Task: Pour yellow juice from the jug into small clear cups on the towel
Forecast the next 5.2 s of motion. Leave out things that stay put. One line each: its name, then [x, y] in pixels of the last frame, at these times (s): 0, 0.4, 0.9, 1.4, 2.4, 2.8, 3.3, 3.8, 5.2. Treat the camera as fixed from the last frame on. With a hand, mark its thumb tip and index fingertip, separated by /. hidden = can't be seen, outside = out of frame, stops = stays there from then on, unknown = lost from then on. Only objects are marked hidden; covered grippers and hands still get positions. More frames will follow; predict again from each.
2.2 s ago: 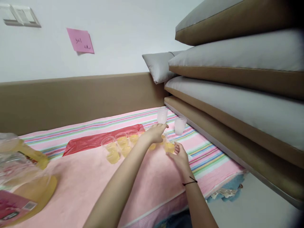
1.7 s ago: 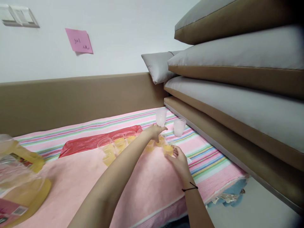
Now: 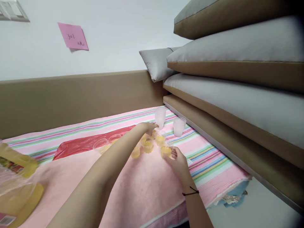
left hand: [152, 139]/[159, 128] [153, 137]/[159, 127] [150, 136]/[160, 128] [150, 138]/[160, 127] [143, 130]/[143, 128] [144, 130]/[144, 128] [147, 129]/[146, 127] [148, 135]/[150, 131] [149, 148]/[152, 134]

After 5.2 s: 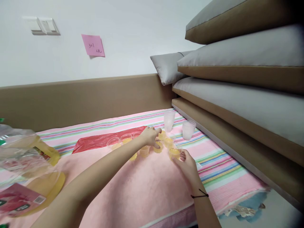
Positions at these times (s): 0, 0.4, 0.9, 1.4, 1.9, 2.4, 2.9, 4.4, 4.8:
left hand: [158, 148]/[161, 135] [159, 148]/[162, 133] [147, 147]/[146, 136] [146, 153]/[149, 138] [148, 153]/[150, 136] [149, 154]/[151, 137] [140, 138]/[141, 133] [149, 156]/[154, 136] [148, 155]/[154, 137]

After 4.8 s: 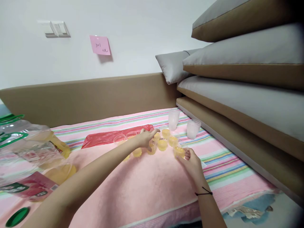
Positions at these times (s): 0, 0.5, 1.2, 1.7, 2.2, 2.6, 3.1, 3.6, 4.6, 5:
left hand: [152, 152]/[158, 134] [142, 138]/[146, 129] [143, 140]/[150, 127] [144, 140]/[151, 126] [143, 141]/[151, 127] [140, 137]/[148, 125] [129, 143]/[141, 131] [128, 142]/[142, 130] [127, 141]/[139, 131] [136, 143]/[132, 139]

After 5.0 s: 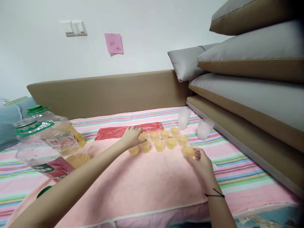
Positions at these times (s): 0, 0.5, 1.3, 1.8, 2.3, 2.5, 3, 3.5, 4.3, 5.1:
left hand: [145, 138]/[142, 134] [150, 146]/[144, 136] [150, 147]/[146, 136] [150, 147]/[144, 137] [133, 151]/[124, 142] [136, 155]/[128, 147] [137, 153]/[132, 150] [139, 155]/[133, 150] [136, 152]/[132, 146] [130, 144]/[125, 133]

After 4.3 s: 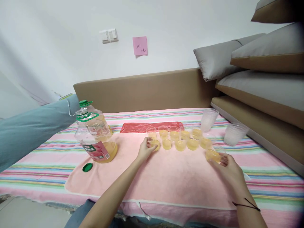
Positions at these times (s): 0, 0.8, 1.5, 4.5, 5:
empty clear plastic cup: hidden hidden hidden [223, 104] [149, 163]
left hand: [157, 146]/[153, 140] [151, 138]/[146, 127] [153, 134]/[147, 124] unknown
right hand: [209, 158]/[217, 154] [209, 158]/[217, 154] [209, 157]/[217, 154] [222, 105]/[232, 88] [151, 167]/[148, 149]

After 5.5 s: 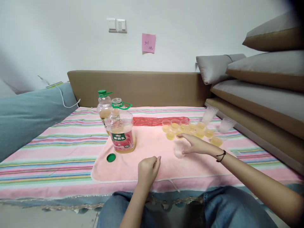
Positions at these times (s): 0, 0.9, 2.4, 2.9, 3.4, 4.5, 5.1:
left hand: [159, 157]/[156, 168] [121, 136]/[109, 133] unknown
right hand: [183, 151]/[177, 137] [170, 141]/[166, 126] [125, 117]/[123, 122] unknown

